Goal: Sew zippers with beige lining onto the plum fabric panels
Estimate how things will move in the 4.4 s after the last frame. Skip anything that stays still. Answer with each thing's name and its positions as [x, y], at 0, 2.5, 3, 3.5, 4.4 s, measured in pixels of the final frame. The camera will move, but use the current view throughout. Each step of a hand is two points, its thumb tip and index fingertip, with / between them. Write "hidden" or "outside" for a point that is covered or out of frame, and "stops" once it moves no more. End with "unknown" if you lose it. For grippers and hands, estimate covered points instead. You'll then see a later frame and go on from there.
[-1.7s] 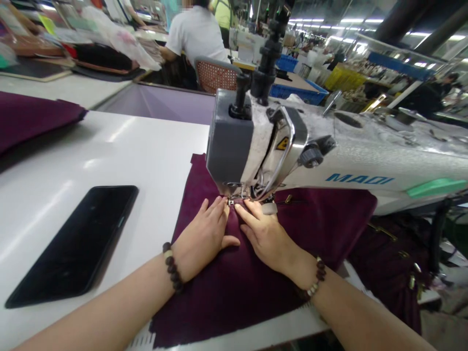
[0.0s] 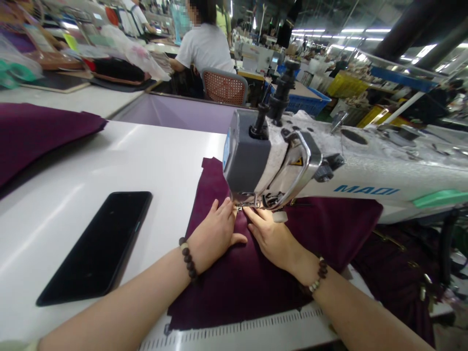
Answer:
beige lining piece: hidden outside hidden [299, 306] [277, 259]

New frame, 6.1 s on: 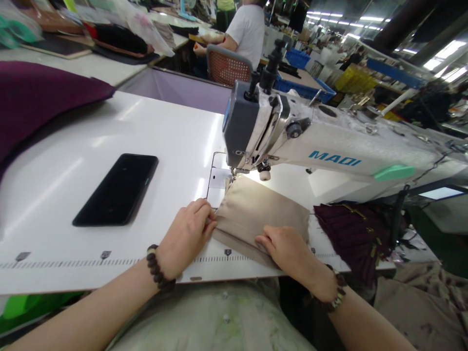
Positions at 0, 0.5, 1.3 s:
beige lining piece: [260, 214] [269, 207] [259, 241]
left hand: [213, 220]/[214, 223] [214, 217]/[228, 207] [221, 189]/[231, 184]
right hand: [260, 236]/[267, 245] [255, 228]/[244, 219] [239, 210]/[231, 194]

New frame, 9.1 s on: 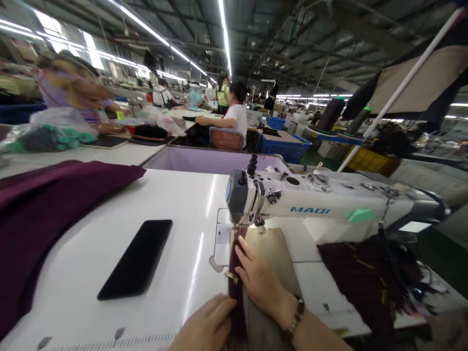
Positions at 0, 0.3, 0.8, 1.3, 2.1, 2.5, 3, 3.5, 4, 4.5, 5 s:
beige lining piece: [273, 263] [272, 274] [274, 277] [274, 284] [280, 295] [279, 285] [275, 297] [277, 300] [275, 304] stops
plum zipper with gold pull: [236, 283] [238, 289] [242, 290] [242, 295] [243, 318] [243, 308] [243, 293] [244, 290] [244, 294] [246, 290] [246, 289]
left hand: [226, 322]/[236, 325] [230, 327]/[237, 328] [237, 342]/outside [235, 349]/outside [238, 266]/[243, 263] [238, 263]/[242, 253] [238, 259]/[242, 243] [243, 328]/[248, 324] outside [248, 343]/[255, 344] outside
right hand: [242, 268]/[234, 247] [241, 267]/[234, 248] [234, 287]/[237, 256] [245, 268]/[238, 251] [249, 284]/[239, 263] [248, 273]/[238, 254] [247, 262]/[238, 245] [247, 261]/[239, 245] unknown

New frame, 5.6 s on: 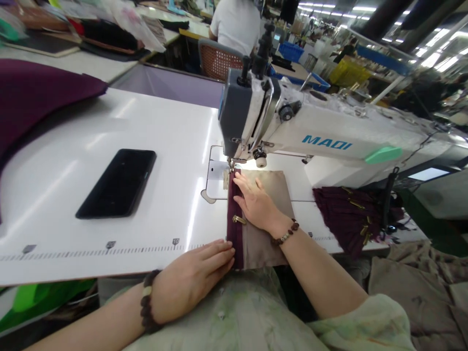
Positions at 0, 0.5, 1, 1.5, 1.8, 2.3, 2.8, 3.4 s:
left hand: [223, 272]/[240, 263] [234, 265]/[243, 263] [233, 270]/[241, 267] [231, 268]/[239, 266] [232, 268]/[239, 265] [231, 264]/[235, 261] [233, 268]/[238, 267] [230, 265]/[239, 266]

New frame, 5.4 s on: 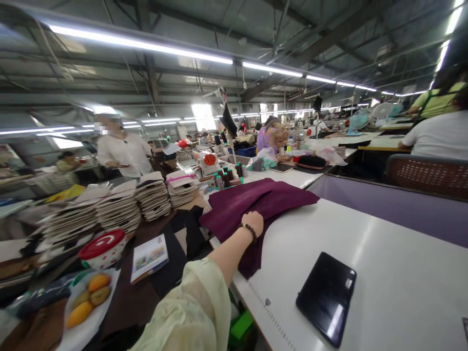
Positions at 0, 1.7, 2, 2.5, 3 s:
plum fabric panel with slit: [254, 205] [361, 320] [381, 335] [343, 326] [380, 331]
left hand: [264, 224]/[261, 218] outside outside/[437, 349] [352, 309]/[358, 293] outside

